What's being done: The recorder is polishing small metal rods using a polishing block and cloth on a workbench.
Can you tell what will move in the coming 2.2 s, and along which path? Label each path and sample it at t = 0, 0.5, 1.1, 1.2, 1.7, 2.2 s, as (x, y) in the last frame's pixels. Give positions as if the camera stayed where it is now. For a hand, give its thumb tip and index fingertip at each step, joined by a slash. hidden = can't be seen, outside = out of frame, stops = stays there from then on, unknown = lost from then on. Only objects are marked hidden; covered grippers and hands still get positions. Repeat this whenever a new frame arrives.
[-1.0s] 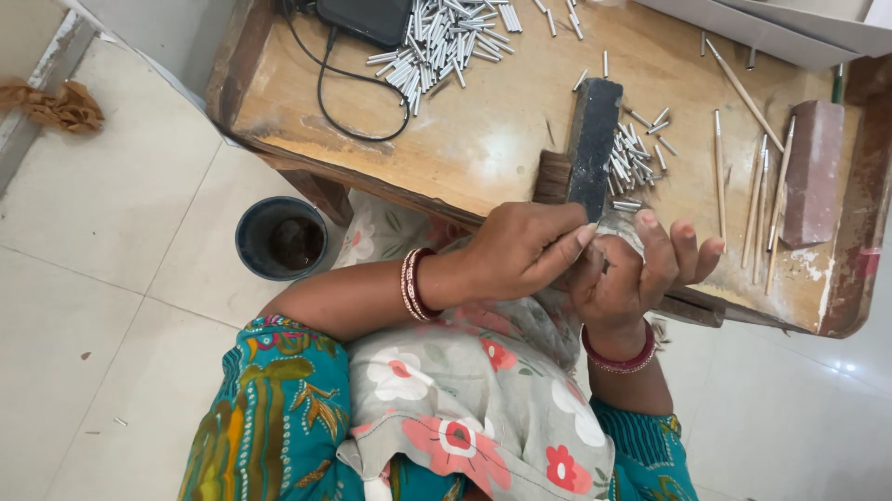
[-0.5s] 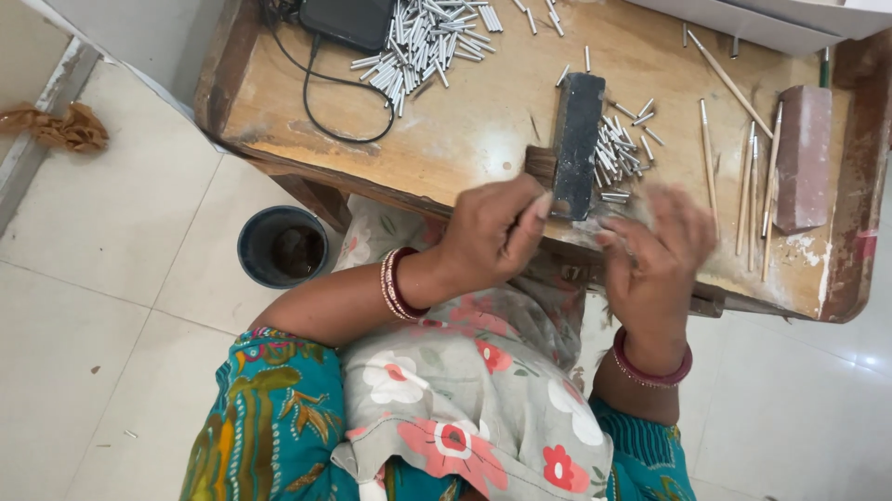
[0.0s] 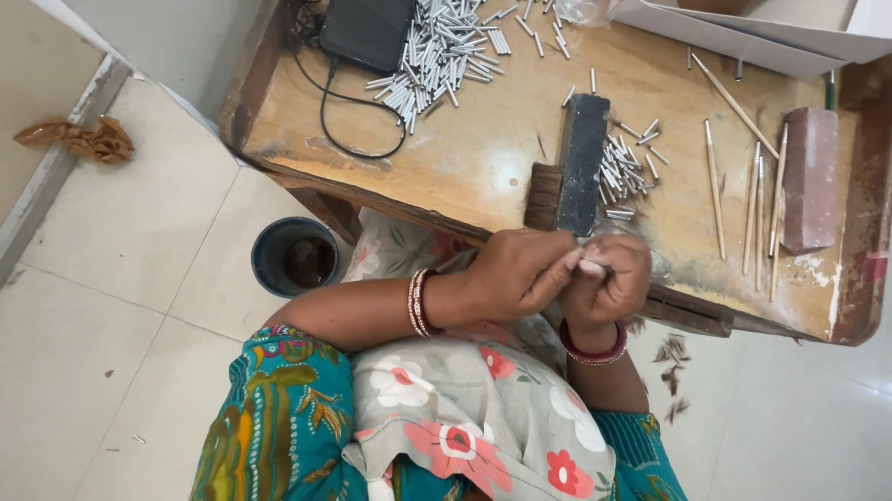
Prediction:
small silver metal rod: hidden hidden (598, 239) (595, 243) (594, 241) (598, 263)
left hand: (575, 262)/(559, 262) (486, 68)/(487, 51) (578, 228)/(583, 223) (575, 229)/(582, 226) (576, 245)/(581, 238) (578, 258)/(584, 253)
right hand: (580, 254)/(589, 250) (656, 256)/(659, 247) (622, 257)/(620, 246) (619, 264)/(619, 252) (580, 266)/(618, 253) (604, 256)/(616, 261)

